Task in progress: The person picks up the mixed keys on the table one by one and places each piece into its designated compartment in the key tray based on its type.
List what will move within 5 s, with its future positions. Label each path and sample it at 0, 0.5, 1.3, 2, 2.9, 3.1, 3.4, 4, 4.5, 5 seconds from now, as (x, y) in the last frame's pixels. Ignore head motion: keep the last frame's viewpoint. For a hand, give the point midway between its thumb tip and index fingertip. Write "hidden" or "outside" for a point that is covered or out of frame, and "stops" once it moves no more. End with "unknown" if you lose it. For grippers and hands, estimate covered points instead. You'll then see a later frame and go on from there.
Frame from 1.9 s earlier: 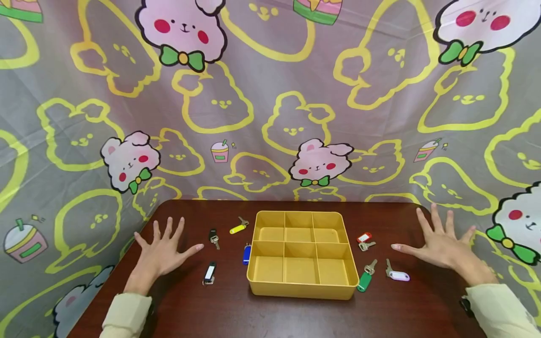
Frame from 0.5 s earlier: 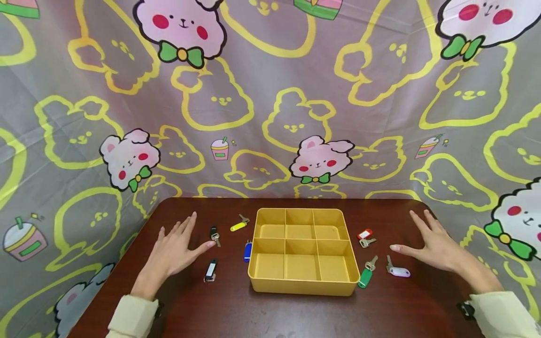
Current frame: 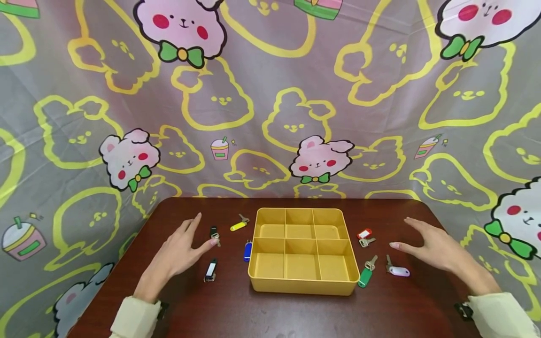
left hand: (206, 226) (220, 231) (242, 235) (252, 241) (262, 249) (264, 250) (266, 251) (268, 253) unknown
right hand: (400, 232) (393, 238) (390, 248) (386, 259) (388, 269) stops

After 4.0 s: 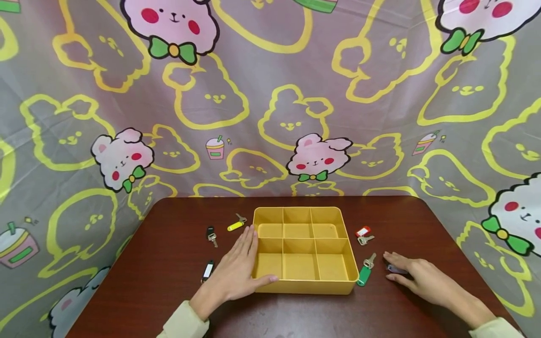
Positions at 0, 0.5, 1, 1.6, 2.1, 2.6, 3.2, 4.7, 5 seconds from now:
key with lilac tag: (394, 269) (394, 269) (393, 271) (393, 272) (394, 274) (392, 274) (391, 270) (375, 242) (370, 238)
right hand: (385, 267) (385, 268) (387, 271) (388, 277) (387, 277) (389, 268) (390, 264) (381, 233) (378, 228)

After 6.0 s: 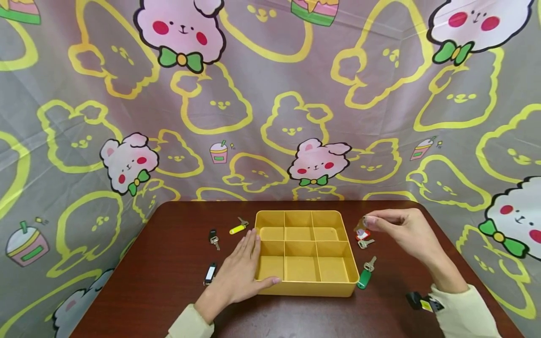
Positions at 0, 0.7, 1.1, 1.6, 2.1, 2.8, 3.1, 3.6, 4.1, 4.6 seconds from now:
key with lilac tag: (361, 227) (356, 220) (350, 216) (343, 213) (336, 213) (332, 213) (331, 213) (328, 215) (325, 217) (322, 219)
right hand: (368, 220) (360, 214) (354, 210) (345, 206) (336, 204) (333, 204) (331, 206) (328, 208) (325, 209) (323, 213)

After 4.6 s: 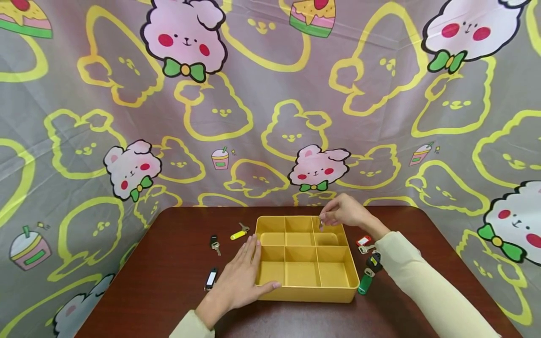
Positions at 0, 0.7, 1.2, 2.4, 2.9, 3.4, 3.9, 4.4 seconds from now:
right hand: (323, 217) (319, 219) (321, 219) (333, 217) (339, 219) (347, 225) (359, 235) (364, 244)

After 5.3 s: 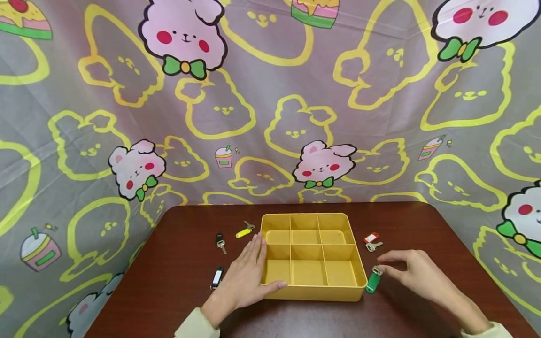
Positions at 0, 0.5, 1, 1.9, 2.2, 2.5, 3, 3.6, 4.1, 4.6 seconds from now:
key with green tag: (375, 278) (375, 278) (375, 278) (374, 280) (374, 281) (374, 281) (375, 282) (373, 282) (373, 277) (377, 266)
right hand: (377, 267) (376, 273) (378, 279) (376, 277) (377, 278) (378, 279) (378, 279) (378, 280) (378, 272) (379, 261)

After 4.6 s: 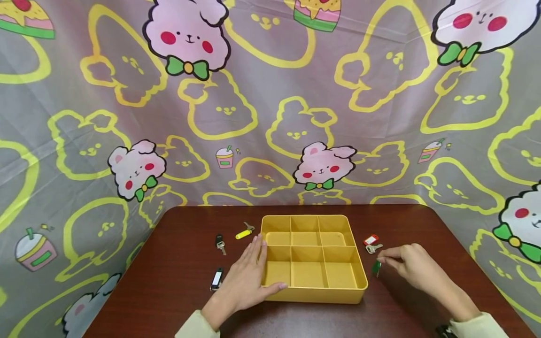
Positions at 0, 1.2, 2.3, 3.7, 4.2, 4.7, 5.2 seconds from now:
key with green tag: (377, 266) (368, 238) (351, 236) (338, 247) (335, 271) stops
right hand: (379, 261) (374, 233) (357, 229) (340, 241) (339, 240) (344, 235) (352, 234)

